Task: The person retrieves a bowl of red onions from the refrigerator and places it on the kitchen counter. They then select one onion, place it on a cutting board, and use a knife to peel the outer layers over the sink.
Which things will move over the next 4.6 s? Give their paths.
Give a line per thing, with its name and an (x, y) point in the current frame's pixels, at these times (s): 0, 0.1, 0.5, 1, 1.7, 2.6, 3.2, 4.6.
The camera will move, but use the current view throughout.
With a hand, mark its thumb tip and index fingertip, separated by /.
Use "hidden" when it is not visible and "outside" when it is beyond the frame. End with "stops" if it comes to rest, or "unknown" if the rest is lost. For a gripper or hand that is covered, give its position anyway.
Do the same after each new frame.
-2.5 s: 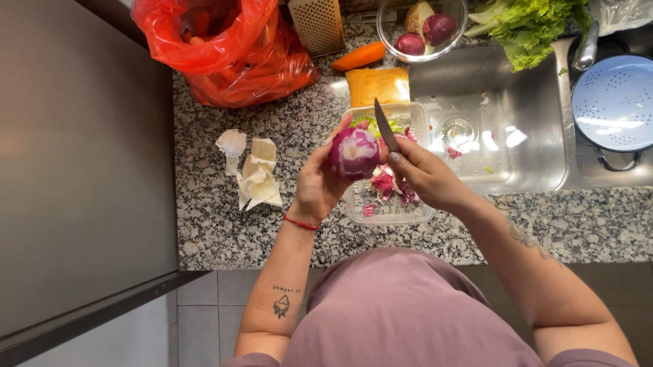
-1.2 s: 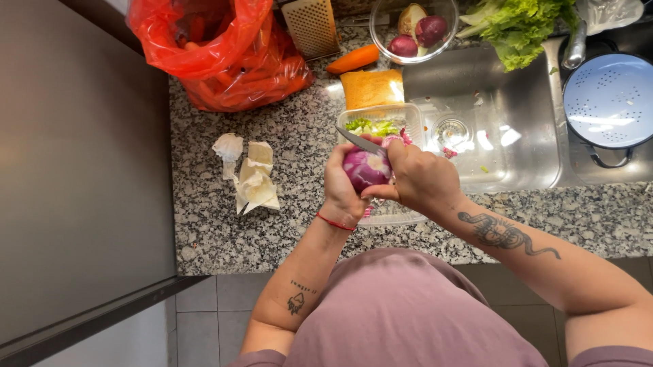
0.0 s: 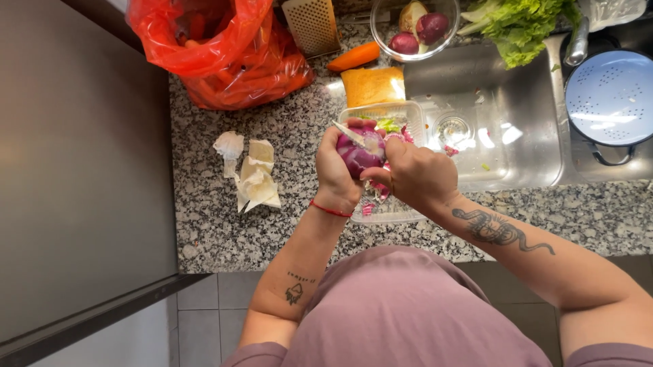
peeled red onion: (360, 152) (355, 148) (349, 151) (340, 150) (326, 157) (559, 96) (563, 82) (544, 97)
small paring knife: (363, 143) (359, 140) (359, 153) (408, 149) (402, 129) outside outside hidden
left hand: (341, 129)/(355, 125) (337, 131)/(349, 125) (329, 129)/(344, 127) (316, 131)/(340, 125) (305, 137)/(329, 133) (561, 81)/(546, 87) (560, 72)/(556, 59) (558, 108)/(549, 88)
right hand: (358, 177)/(397, 162) (359, 169)/(394, 161) (368, 155)/(384, 174) (400, 122)/(402, 164) (401, 162)/(398, 144) outside outside (636, 16)/outside

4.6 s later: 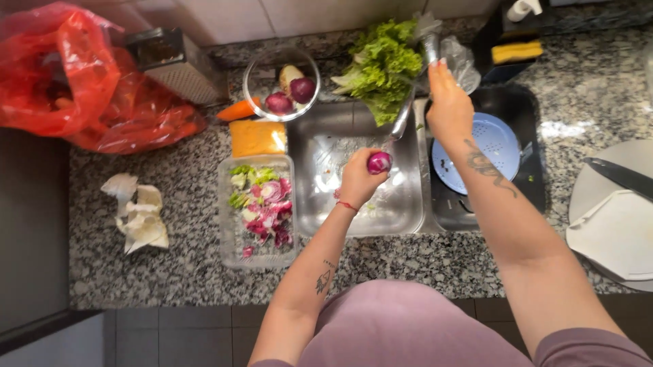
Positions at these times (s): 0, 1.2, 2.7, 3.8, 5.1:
peeled red onion: (377, 163) (322, 180) (635, 229) (599, 226) (599, 226)
small white cutting board: (616, 234) (616, 234) (616, 234) outside (394, 166)
large black-handled chef's knife: (626, 177) (626, 177) outside hidden hidden
chrome faucet handle: (433, 49) hidden (451, 53) (451, 53) (429, 47)
left hand: (386, 174)/(382, 155) (349, 209)/(314, 167) outside (581, 176)/(569, 157) (434, 67)/(431, 59)
right hand: (445, 101)/(432, 63) (362, 223)/(359, 206) outside outside (452, 152)/(443, 139)

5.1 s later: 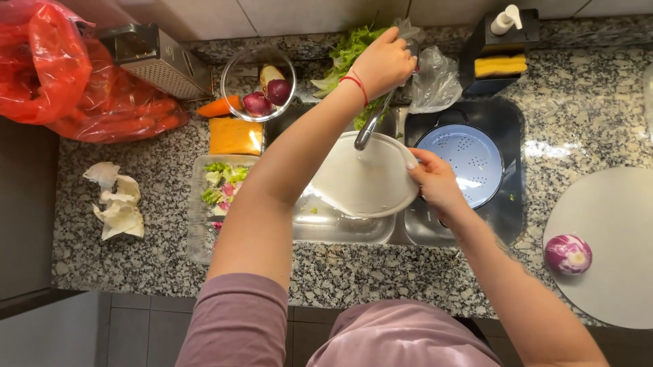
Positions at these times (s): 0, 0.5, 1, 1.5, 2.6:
peeled red onion: (567, 255) (567, 255) (567, 255) hidden (615, 238)
small white cutting board: (359, 174) (338, 155) (427, 191) (624, 224) (629, 256)
chrome faucet handle: (404, 53) (410, 51) (414, 64) (407, 61) (407, 61)
left hand: (403, 75)/(400, 66) (403, 72)/(404, 81) (437, 105)/(432, 111) (495, 231)/(503, 208) outside
right hand: (408, 167)/(401, 152) (375, 148)/(372, 137) (478, 203)/(483, 181) outside outside

